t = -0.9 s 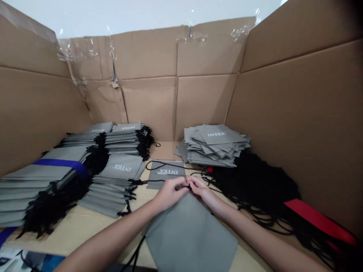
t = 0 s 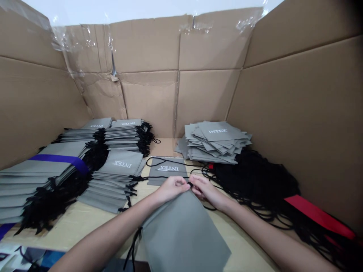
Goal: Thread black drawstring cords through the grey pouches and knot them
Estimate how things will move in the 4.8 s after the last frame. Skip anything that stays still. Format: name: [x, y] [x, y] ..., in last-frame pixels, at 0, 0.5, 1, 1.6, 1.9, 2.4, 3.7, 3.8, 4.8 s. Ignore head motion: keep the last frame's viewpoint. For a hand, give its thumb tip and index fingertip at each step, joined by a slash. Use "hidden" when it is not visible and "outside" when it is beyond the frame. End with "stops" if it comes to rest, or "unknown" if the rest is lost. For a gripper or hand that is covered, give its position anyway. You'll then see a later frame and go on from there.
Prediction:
grey INTEX pouch: [183, 236] [180, 231] [179, 232] [173, 224] [173, 220] [174, 218] [174, 217] [174, 219] [181, 212]
black drawstring cord: [190, 184] [190, 180] [190, 181] [187, 184] [188, 185] [188, 184] [186, 187] [186, 188] [190, 192]
left hand: [194, 186]/[187, 189] [185, 182]/[193, 180] [186, 186]/[190, 183] [189, 185]/[182, 191] [189, 186]/[183, 192] [185, 184]/[179, 191] [183, 187]/[182, 197] [183, 188]/[182, 197] [183, 197]/[184, 207]
right hand: [190, 178]/[194, 186] [193, 174]/[195, 182] [191, 175]/[196, 183] [187, 182]/[191, 190] [190, 179]/[200, 190] [191, 176]/[196, 189] [196, 173]/[201, 186] [197, 170]/[199, 183] [193, 184]/[208, 199]

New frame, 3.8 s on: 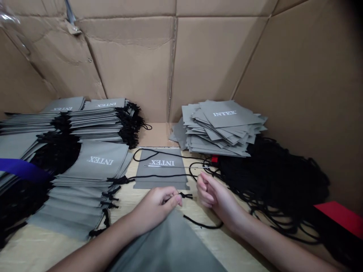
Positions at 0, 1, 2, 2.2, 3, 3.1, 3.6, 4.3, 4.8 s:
grey INTEX pouch: [169, 248] [180, 241] [173, 257] [173, 254] [174, 249] [175, 250] [171, 253] [142, 239] [149, 258]
black drawstring cord: [185, 196] [193, 206] [184, 198] [187, 201] [183, 190] [183, 192] [179, 192] [70, 149] [177, 200]
left hand: [181, 197]/[180, 209] [182, 214]/[184, 231] [183, 205]/[188, 193] [185, 205]/[189, 203] [176, 193]/[181, 186] [177, 195]/[182, 187] [177, 194]/[176, 206] [60, 131]/[87, 177] [111, 164]/[126, 182]
right hand: [200, 170]/[203, 188] [197, 197]/[218, 216] [185, 194]/[192, 214] [187, 193]/[204, 213] [198, 176]/[204, 194] [198, 177]/[198, 194] [192, 194]/[183, 206] [169, 223]/[143, 254] [181, 203]/[182, 222]

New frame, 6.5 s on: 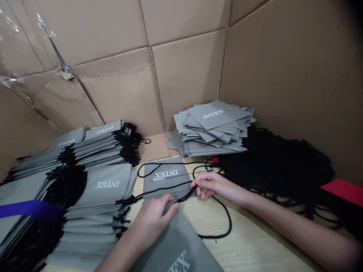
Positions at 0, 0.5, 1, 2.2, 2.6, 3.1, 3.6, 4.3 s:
grey INTEX pouch: [177, 248] [179, 251] [199, 236] [186, 256] [188, 262] [186, 259] [182, 254] [183, 260]
black drawstring cord: [186, 196] [184, 201] [199, 184] [198, 192] [199, 195] [198, 201] [197, 205] [203, 205]
left hand: [176, 204]/[175, 210] [178, 205]/[178, 212] [168, 219]/[169, 222] [162, 221]/[158, 226] [164, 229]/[158, 232] [165, 232]/[158, 235] [159, 235]/[155, 239] [158, 238]/[155, 241]
right hand: [193, 181]/[193, 189] [192, 196]/[190, 193] [209, 170]/[209, 176] [213, 184]/[214, 190] [216, 184]/[220, 190] [205, 193]/[207, 194] [203, 195]/[202, 195] [218, 194]/[220, 194]

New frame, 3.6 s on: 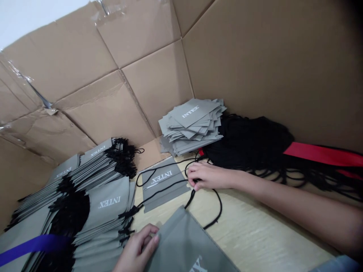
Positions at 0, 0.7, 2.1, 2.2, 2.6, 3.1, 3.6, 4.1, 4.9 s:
grey INTEX pouch: [184, 246] [186, 251] [181, 256] [180, 256] [174, 252] [181, 252] [194, 238] [182, 228] [175, 226]
black drawstring cord: [191, 198] [197, 196] [193, 205] [191, 202] [186, 194] [185, 189] [187, 178] [186, 183] [183, 178]
left hand: [160, 234]/[160, 241] [160, 238]/[160, 242] [158, 236]/[157, 244] [156, 234]/[155, 242] [150, 227]/[147, 239] [149, 232]/[150, 238] [181, 186]/[183, 193] [181, 194]/[183, 199] [177, 188]/[182, 190]
right hand: [194, 187]/[194, 187] [208, 183]/[209, 183] [199, 198]/[198, 200] [197, 195]/[198, 198] [194, 186]/[194, 186] [191, 179]/[190, 180] [192, 172]/[192, 171] [190, 172]/[194, 172] [189, 167]/[190, 171]

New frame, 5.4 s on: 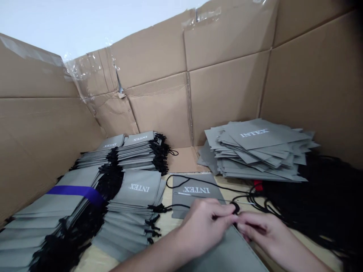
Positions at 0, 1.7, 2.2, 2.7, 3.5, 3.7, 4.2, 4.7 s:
grey INTEX pouch: [230, 255] [220, 230] [218, 238] [216, 256] outside outside outside outside
black drawstring cord: [235, 209] [235, 219] [234, 233] [230, 237] [232, 225] [233, 224] [241, 229] [233, 228]
left hand: [236, 214]/[240, 225] [237, 226]/[231, 221] [234, 241]/[228, 225] [238, 248]/[225, 231] [245, 226]/[228, 218] [245, 226]/[231, 219] [245, 233]/[242, 229] [228, 214]/[227, 219]

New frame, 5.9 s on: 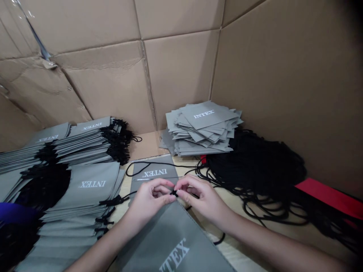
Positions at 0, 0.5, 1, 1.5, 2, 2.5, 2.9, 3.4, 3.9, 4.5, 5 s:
grey INTEX pouch: [170, 242] [173, 242] [174, 244] [180, 243] [182, 247] [187, 244] [186, 246] [185, 247] [186, 245] [191, 246] [196, 248]
black drawstring cord: [174, 193] [176, 194] [176, 197] [176, 194] [176, 195] [175, 192] [173, 194] [174, 198] [172, 193] [176, 198] [178, 200]
left hand: [178, 198]/[174, 187] [178, 193]/[176, 190] [183, 200]/[174, 195] [179, 197]/[173, 194] [182, 195]/[172, 196] [181, 197]/[174, 193] [177, 198]/[171, 195] [172, 201]/[173, 199] [171, 195]/[169, 195] [174, 199]/[172, 201] [175, 201]/[175, 202]
right hand: [177, 192]/[174, 192] [179, 190]/[177, 191] [179, 195]/[174, 194] [178, 193]/[175, 191] [176, 200]/[174, 195] [177, 196]/[176, 191] [177, 197]/[177, 194] [176, 200]/[178, 196] [177, 190]/[177, 194] [178, 197]/[179, 197] [183, 196]/[181, 199]

